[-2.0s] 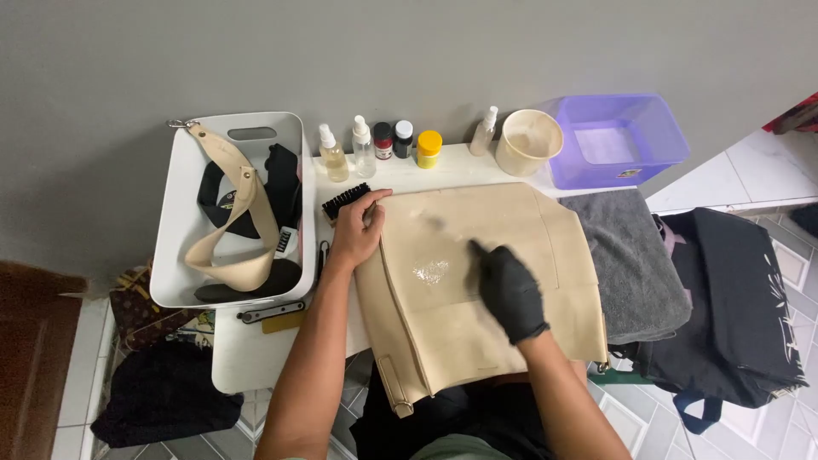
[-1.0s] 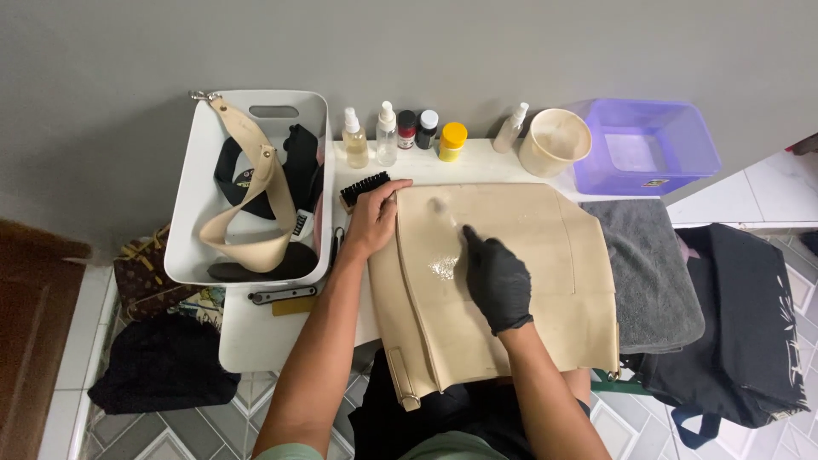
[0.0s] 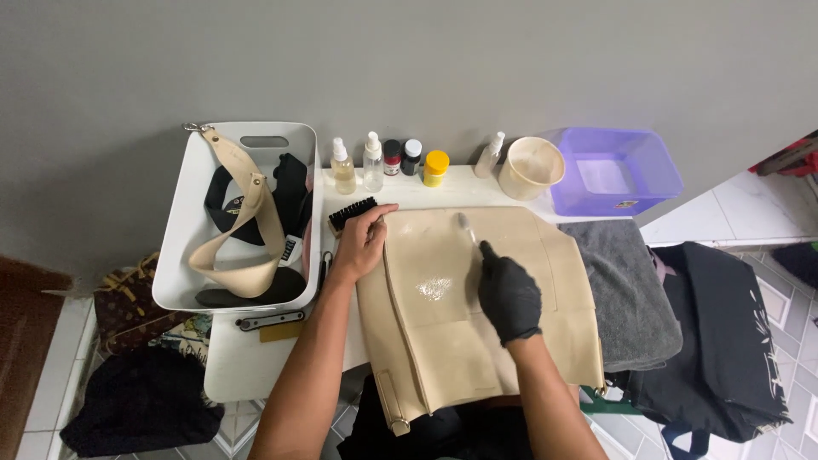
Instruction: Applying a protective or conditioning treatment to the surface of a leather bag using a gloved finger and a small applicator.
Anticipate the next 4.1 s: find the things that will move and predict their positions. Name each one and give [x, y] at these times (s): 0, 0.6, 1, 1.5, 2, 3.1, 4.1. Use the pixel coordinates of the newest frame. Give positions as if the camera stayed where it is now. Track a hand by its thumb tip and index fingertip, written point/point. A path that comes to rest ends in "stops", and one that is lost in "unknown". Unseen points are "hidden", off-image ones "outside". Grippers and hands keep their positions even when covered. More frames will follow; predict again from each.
clear toothbrush: [478, 243] [472, 232] [434, 233] [452, 241] [492, 226] [563, 186] [551, 278]
left hand: [379, 225]/[398, 206] [379, 224]/[397, 207] [374, 209]/[395, 196] stops
right hand: [492, 268]/[486, 246] [480, 256]/[477, 236] [444, 259]/[438, 235] [464, 259]/[460, 251] [503, 248]/[496, 228] [567, 199]/[564, 184] [557, 297]/[555, 278]

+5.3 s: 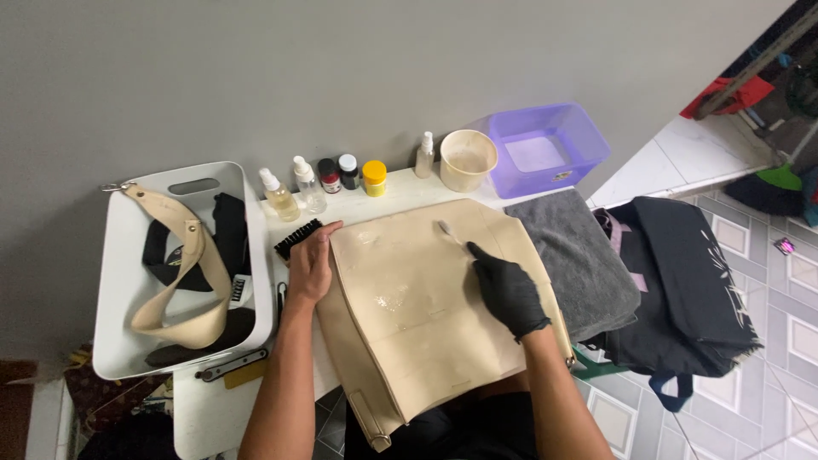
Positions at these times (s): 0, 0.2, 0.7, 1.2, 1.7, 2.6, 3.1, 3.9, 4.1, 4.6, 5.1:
clear toothbrush: [464, 244] [462, 242] [437, 241] [414, 236] [404, 248] [396, 317] [455, 290] [433, 242] [479, 169] [485, 161] [472, 276]
right hand: [476, 265]/[470, 244] [467, 268]/[468, 254] [452, 268]/[445, 240] [426, 259]/[420, 237] [421, 275]/[417, 259] [413, 341]/[401, 314] [468, 317]/[468, 298] [449, 264]/[449, 261] [483, 190]/[491, 177] [487, 162]/[489, 169] [487, 303]/[482, 281]

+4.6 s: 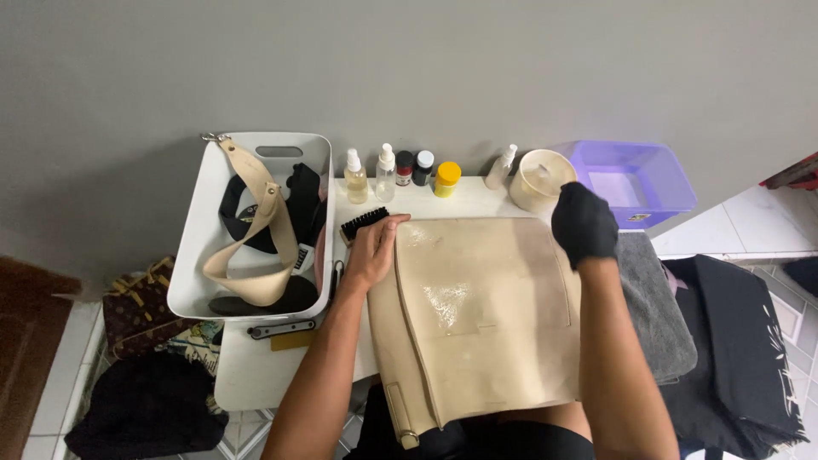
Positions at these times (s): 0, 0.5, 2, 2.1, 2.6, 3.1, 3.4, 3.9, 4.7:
clear toothbrush: [560, 187] [531, 299] [525, 336] [479, 352] [509, 338] [511, 336] [533, 338] [541, 352] [561, 346]
left hand: [387, 218]/[410, 213] [394, 224]/[408, 217] [394, 223]/[410, 218] [394, 223]/[409, 217] [391, 226]/[407, 219] [398, 228]/[411, 216] [430, 243]/[431, 218] [485, 330]/[495, 305] [502, 325]/[503, 309]
right hand: [563, 188]/[562, 195] [543, 330]/[540, 306] [532, 376]/[531, 349] [506, 388]/[502, 354] [521, 368]/[519, 345] [528, 367]/[526, 339] [550, 362]/[547, 341] [549, 374]/[553, 360] [573, 376]/[569, 349]

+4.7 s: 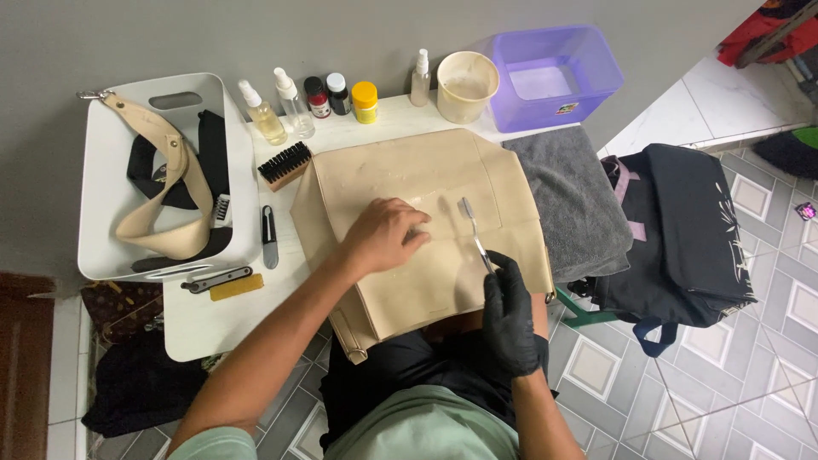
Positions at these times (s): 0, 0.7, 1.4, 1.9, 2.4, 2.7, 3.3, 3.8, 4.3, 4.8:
clear toothbrush: [481, 245] [423, 231] [439, 234] [447, 228] [459, 199] [456, 196] [447, 200] [451, 205] [425, 210] [401, 181]
left hand: [424, 236]/[427, 222] [420, 249]/[406, 239] [416, 234]/[424, 225] [423, 225]/[437, 218] [428, 209]/[439, 205] [433, 203]/[439, 201] [427, 198]/[437, 192] [430, 213]/[436, 204] [412, 238]/[408, 228] [395, 208]/[384, 205]
right hand: [492, 271]/[490, 248] [435, 282]/[438, 250] [416, 292]/[417, 253] [415, 294]/[418, 247] [424, 255]/[423, 234] [407, 228]/[407, 207] [409, 248]/[414, 216] [397, 267]/[407, 225] [432, 267]/[428, 246] [417, 276]/[413, 232]

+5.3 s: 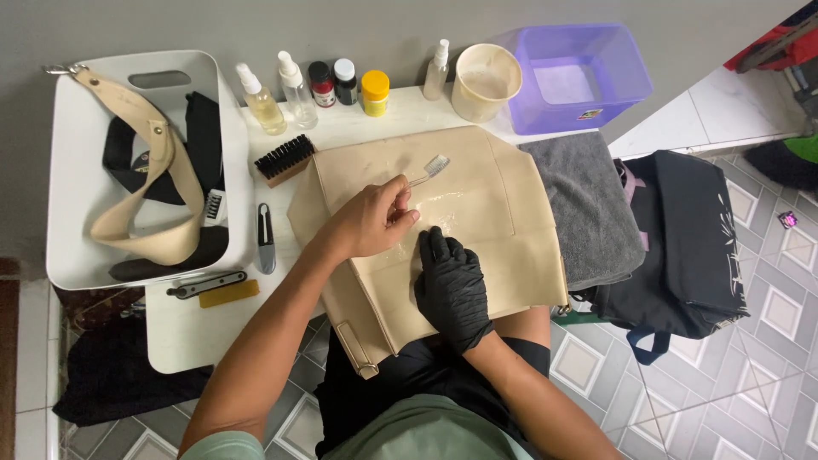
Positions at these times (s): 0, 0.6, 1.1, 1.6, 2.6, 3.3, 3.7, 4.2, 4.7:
clear toothbrush: [412, 184] [416, 203] [416, 190] [420, 201] [418, 195] [483, 229] [516, 159] [503, 85] [478, 182]
left hand: [410, 214]/[400, 209] [414, 246]/[404, 228] [418, 237]/[406, 220] [414, 235]/[401, 226] [421, 208]/[416, 224] [360, 146]/[365, 134] [339, 144]/[342, 135] [335, 148]/[342, 138] [333, 143]/[343, 137]
right hand: [423, 278]/[420, 234] [436, 256]/[422, 232] [436, 228]/[429, 226] [432, 233]/[426, 229] [434, 280]/[425, 244] [492, 258]/[487, 236] [528, 185]/[530, 169] [504, 79]/[509, 67] [491, 199]/[489, 187]

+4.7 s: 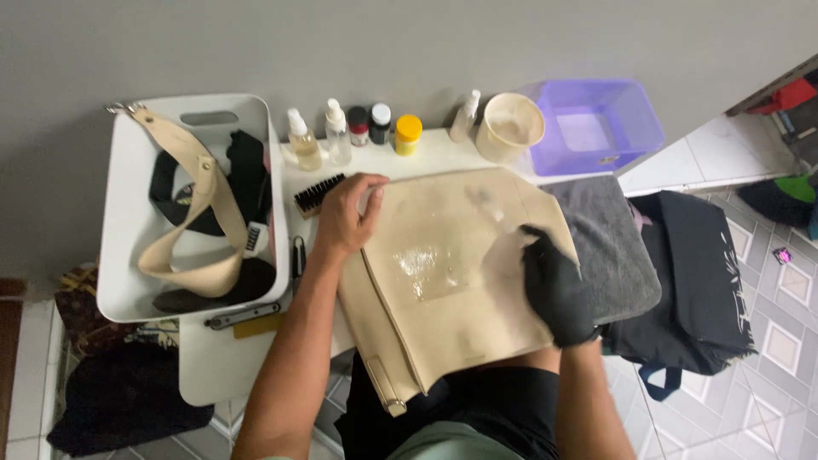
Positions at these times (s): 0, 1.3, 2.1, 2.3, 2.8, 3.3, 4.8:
clear toothbrush: [511, 224] [481, 296] [480, 305] [505, 294] [478, 298] [442, 307] [468, 198]
right hand: [525, 241]/[522, 228] [496, 340]/[488, 301] [520, 313]/[521, 291] [514, 323]/[514, 295] [492, 340]/[483, 305] [465, 340]/[456, 306] [476, 222]/[472, 198]

